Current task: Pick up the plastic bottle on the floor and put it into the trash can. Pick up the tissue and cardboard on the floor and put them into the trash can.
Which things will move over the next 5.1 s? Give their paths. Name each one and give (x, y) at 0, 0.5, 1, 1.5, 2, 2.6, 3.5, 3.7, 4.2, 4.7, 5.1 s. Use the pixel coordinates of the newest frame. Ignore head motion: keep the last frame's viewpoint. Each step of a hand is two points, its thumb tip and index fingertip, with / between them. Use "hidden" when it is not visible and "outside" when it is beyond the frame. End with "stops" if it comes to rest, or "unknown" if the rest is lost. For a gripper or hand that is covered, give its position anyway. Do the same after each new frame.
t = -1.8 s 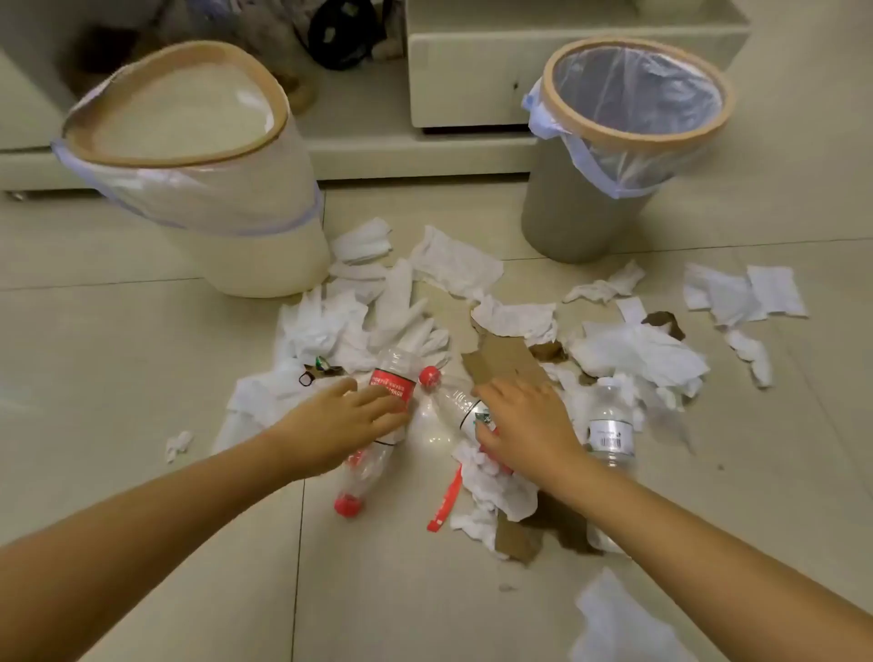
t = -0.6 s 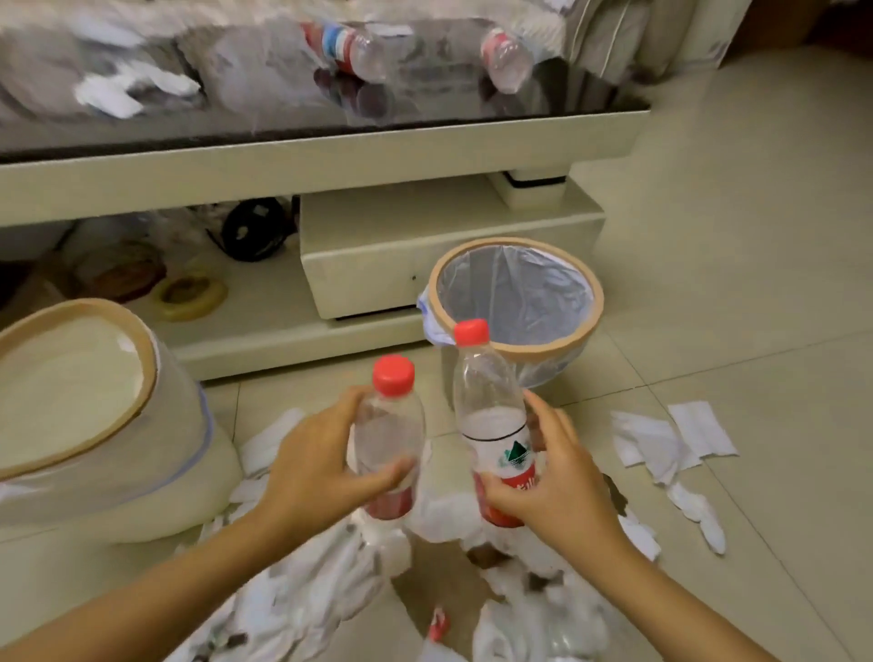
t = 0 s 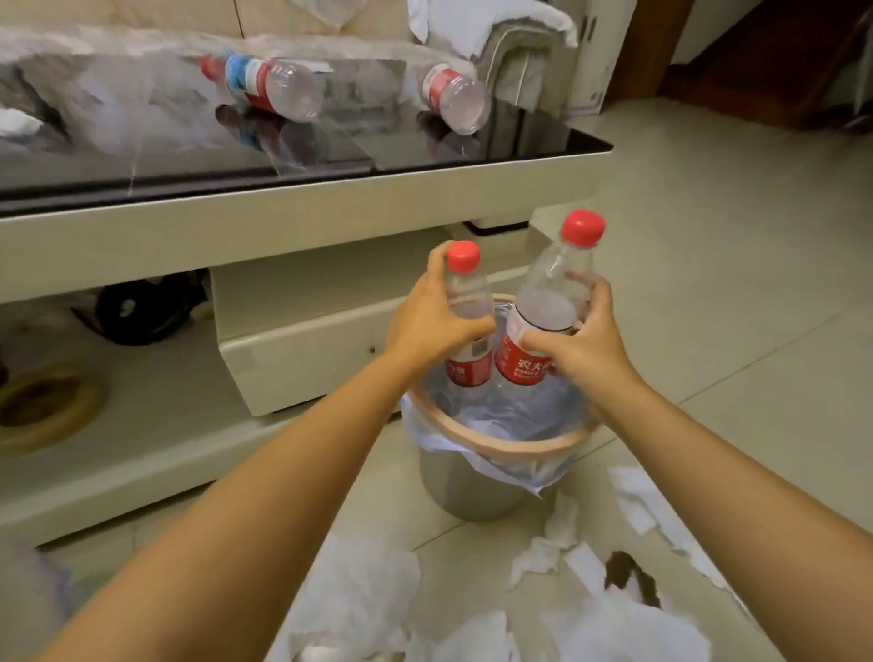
clear plastic bottle with red cap: (468, 321) (470, 375) (462, 405) (471, 362) stops
clear plastic bottle with red cap: (546, 307) (509, 370) stops
large white tissues with brown scrap: (628, 625) (628, 625) (628, 625) (628, 625) (628, 625) (628, 625) (637, 648) (626, 644) (624, 649) outside outside
bunch of white tissue pieces: (652, 502) (652, 502) (652, 502) (652, 502) (652, 502) (652, 502) (661, 496) (629, 525) (664, 578) (594, 545) (340, 647)
left hand: (493, 320)/(463, 253) (479, 371)/(468, 312) (457, 359)/(466, 312) (481, 368)/(474, 350) (565, 575)/(548, 529) (643, 575)/(630, 542) (660, 617)/(583, 517) (646, 628)/(609, 557) (627, 581)/(625, 569) (551, 590)/(552, 579) outside
right hand: (516, 335)/(561, 272) (492, 386)/(529, 335) (493, 383)/(514, 347) (530, 368)/(522, 356) (577, 584)/(562, 547) (716, 640)/(692, 607) (654, 515)/(662, 467) (648, 525)/(639, 501) (685, 596)/(663, 585) (613, 557)/(601, 557) outside

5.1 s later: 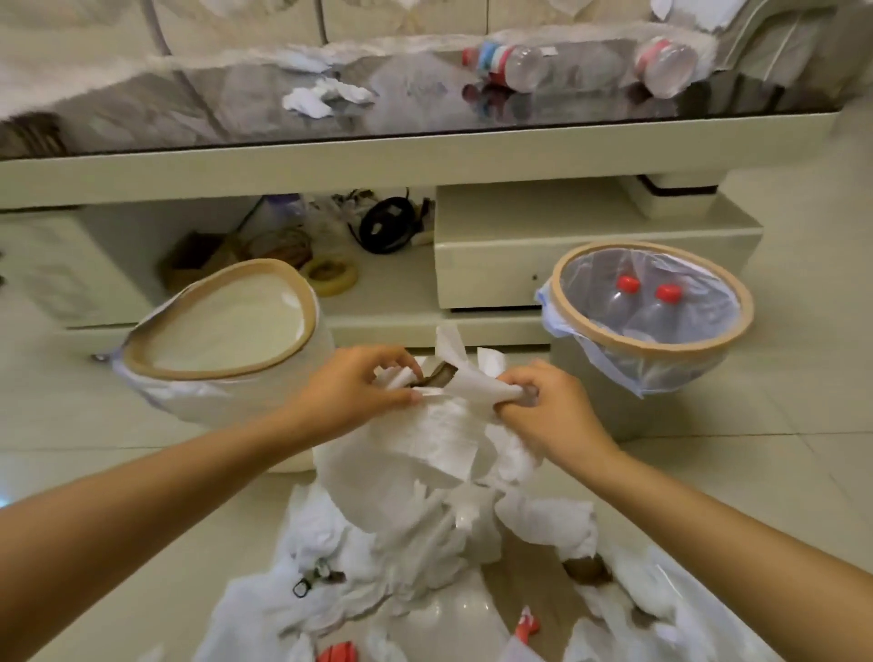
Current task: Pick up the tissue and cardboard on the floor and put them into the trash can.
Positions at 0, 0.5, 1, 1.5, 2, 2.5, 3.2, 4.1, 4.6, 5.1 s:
large white tissues with brown scrap: (396, 444) (177, 343) (238, 342) (266, 362) (266, 362) (266, 362) (266, 362) (266, 362) hidden hidden
bunch of white tissue pieces: (484, 389) (244, 298) (242, 304) hidden hidden hidden hidden hidden hidden hidden
white tissue with cardboard scrap: (311, 532) (311, 532) (311, 532) (311, 532) (311, 532) (326, 524) (270, 502) (235, 456) (170, 321) hidden
crumpled white tissue wad: hidden (324, 506) (324, 506) (324, 506) (324, 506) (339, 511) (351, 534) (324, 449) (270, 313) (274, 324)
left hand: (426, 393)/(424, 376) (199, 280)/(192, 263) (223, 328)/(234, 314) (197, 311)/(225, 297) (314, 443)/(327, 426) (329, 551)/(330, 487) (262, 494)/(267, 485) (226, 444)/(231, 436) (161, 296)/(169, 286) (170, 328)/(195, 309)
right hand: (495, 407)/(485, 401) (256, 317)/(242, 311) (253, 308)/(243, 304) (244, 335)/(243, 322) (359, 423)/(356, 418) (338, 545)/(333, 472) (361, 551)/(348, 512) (298, 453)/(293, 432) (230, 317)/(239, 286) (239, 316)/(248, 297)

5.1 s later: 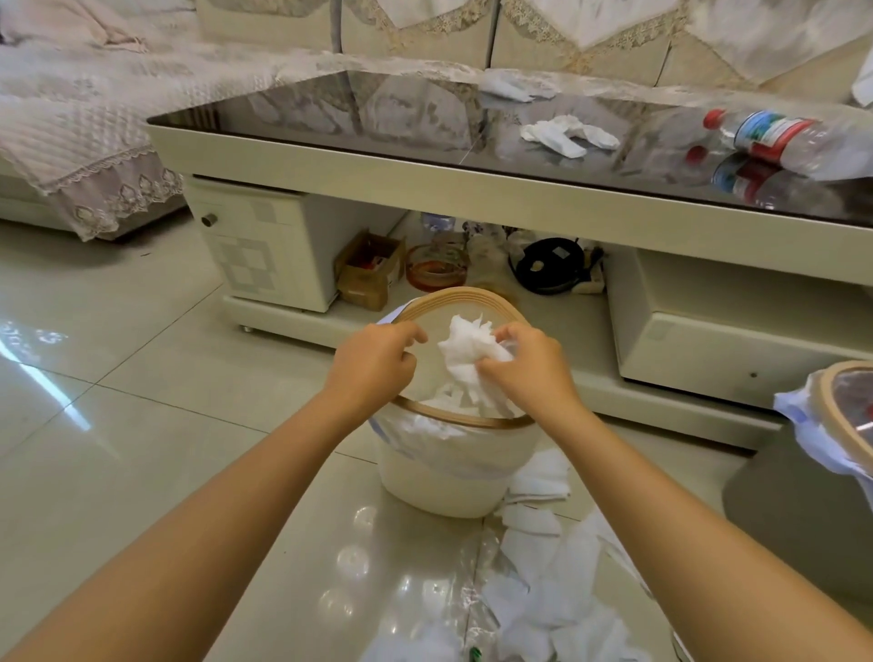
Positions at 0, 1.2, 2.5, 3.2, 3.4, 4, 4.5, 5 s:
crumpled white tissue wad: (472, 358) (458, 402) hidden hidden hidden hidden hidden hidden
white tissues with clear plastic film: (540, 478) (546, 474) (530, 577) (537, 593) (537, 600) (543, 553) (529, 452) (439, 304)
white tissue sheet: (645, 541) (645, 541) (654, 535) (595, 571) (600, 586) (616, 571) (604, 463) (505, 323)
left hand: (403, 349)/(425, 332) (574, 575)/(563, 484) (519, 657)/(523, 547) outside/(537, 556) (518, 604)/(530, 582) (539, 548)/(541, 563) (510, 440)/(524, 423) (406, 276)/(418, 249)
right hand: (484, 356)/(490, 335) (644, 576)/(643, 539) (574, 570)/(623, 529) (602, 594)/(594, 590) (613, 604)/(602, 599) (633, 570)/(617, 565) (613, 461)/(608, 457) (517, 318)/(509, 303)

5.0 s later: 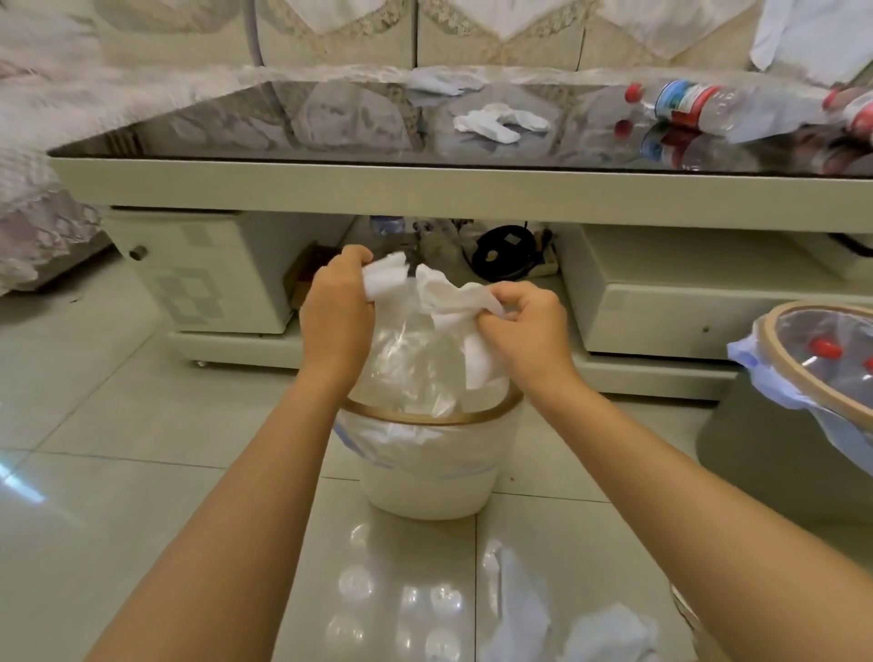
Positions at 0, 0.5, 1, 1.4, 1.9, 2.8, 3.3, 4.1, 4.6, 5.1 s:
white tissues with clear plastic film: (396, 307) (415, 398) hidden hidden hidden hidden hidden hidden hidden hidden
white tissue sheet: (464, 317) (461, 346) hidden hidden hidden hidden hidden hidden hidden hidden
folded white tissue: (516, 607) (516, 607) (516, 607) (516, 607) (531, 623) (521, 530) (495, 387) (425, 406) hidden hidden
long crumpled white tissue: (610, 636) (610, 636) (610, 636) (610, 636) outside (588, 536) (552, 377) (456, 407) hidden hidden
left hand: (357, 284)/(365, 254) (387, 364)/(402, 336) (523, 409)/(505, 386) (571, 620)/(563, 574) outside/(542, 615) (525, 533)/(517, 511) (499, 388)/(494, 360) (415, 334)/(401, 312) (490, 497)/(483, 483) outside
right hand: (476, 310)/(465, 296) (472, 337)/(461, 318) (537, 427)/(529, 423) (594, 622)/(577, 588) outside/(593, 648) (604, 569)/(628, 579) (556, 406)/(558, 397) (476, 352)/(483, 358) (491, 520)/(498, 525) outside

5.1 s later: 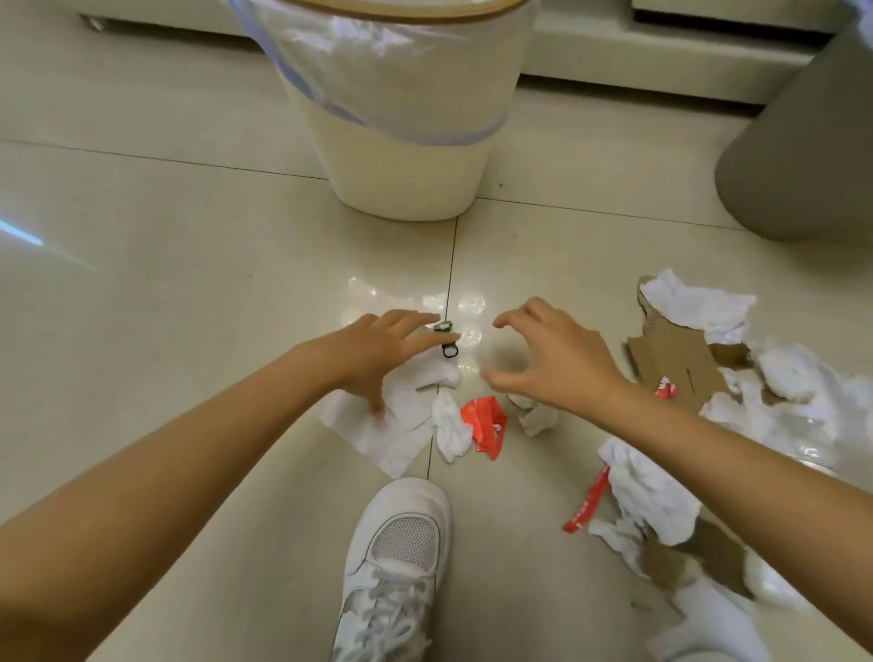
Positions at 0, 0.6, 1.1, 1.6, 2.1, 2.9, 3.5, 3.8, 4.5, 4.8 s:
large flat white tissue: (389, 416) (393, 426) (400, 411) (410, 365) (422, 174) outside hidden hidden hidden hidden
small green clip with black ring: (446, 338) (443, 378) hidden hidden hidden hidden hidden hidden hidden hidden
red wrapper with crumpled tissues: (484, 424) (469, 419) (462, 421) (483, 377) (517, 143) outside hidden hidden hidden hidden
tiny white tissue scrap: (294, 378) (294, 378) (294, 378) (294, 378) (294, 378) (294, 378) (294, 378) (294, 378) (383, 326) (556, 279)
left hand: (381, 419)/(451, 331) (366, 416)/(431, 363) (382, 404)/(403, 382) (413, 340)/(414, 321) (406, 176)/(384, 159) outside (309, 24)/outside (365, 190)/(360, 175) (387, 324)/(385, 327) (567, 282)/(561, 281)
right hand: (483, 372)/(494, 323) (442, 439)/(474, 382) (448, 443)/(467, 399) (479, 384)/(478, 368) (493, 159)/(500, 134) outside outside (344, 174)/(330, 173) (496, 333)/(482, 333) (598, 369)/(586, 363)

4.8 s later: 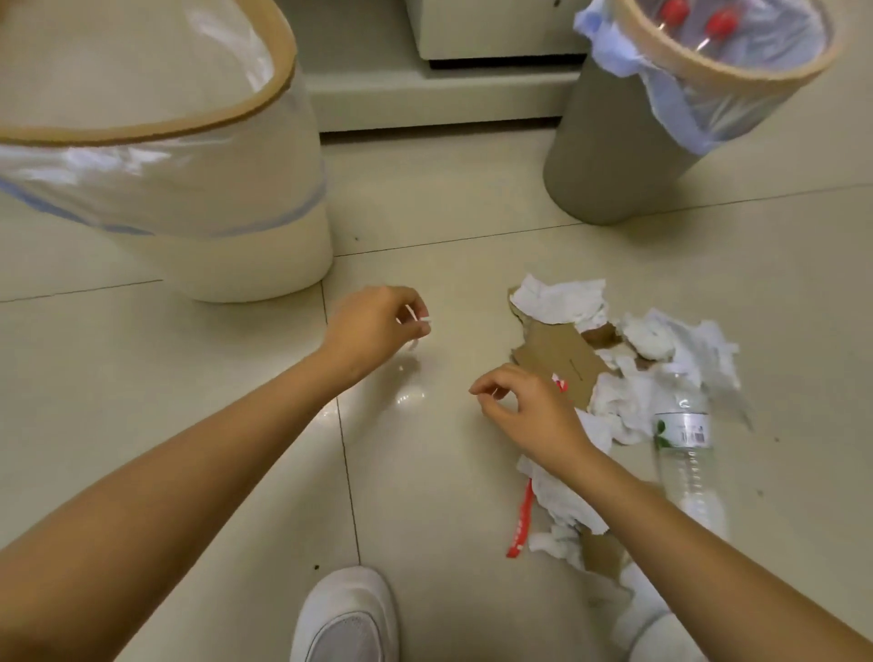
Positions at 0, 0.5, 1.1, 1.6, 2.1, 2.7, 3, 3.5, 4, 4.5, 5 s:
tiny white tissue scrap: (416, 325) (577, 347) hidden hidden hidden hidden hidden hidden hidden hidden hidden
brown cardboard piece with white tissue: (559, 348) (559, 348) (558, 366) (538, 293) (517, 279) (517, 277) (485, 249) (395, 31) outside (146, 42) (178, 80)
red plastic strip with crumpled tissue: (522, 516) (522, 516) (522, 516) (522, 516) (578, 385) (553, 394) (568, 327) (510, 69) outside outside (101, 21)
left hand: (429, 324)/(424, 324) (575, 355)/(577, 336) (563, 343)/(545, 315) (506, 274)/(478, 271) (484, 269)/(457, 275) (478, 273)/(459, 279) (444, 245)/(430, 251) (308, 32)/(297, 59) outside (101, 94)/(89, 135) (119, 24)/(122, 67)
right hand: (481, 397)/(470, 395) (610, 438)/(603, 427) (623, 433)/(619, 425) (595, 408)/(623, 339) (618, 354)/(610, 337) (567, 390)/(569, 385) (580, 318)/(605, 327) (504, 89)/(522, 53) outside outside outside

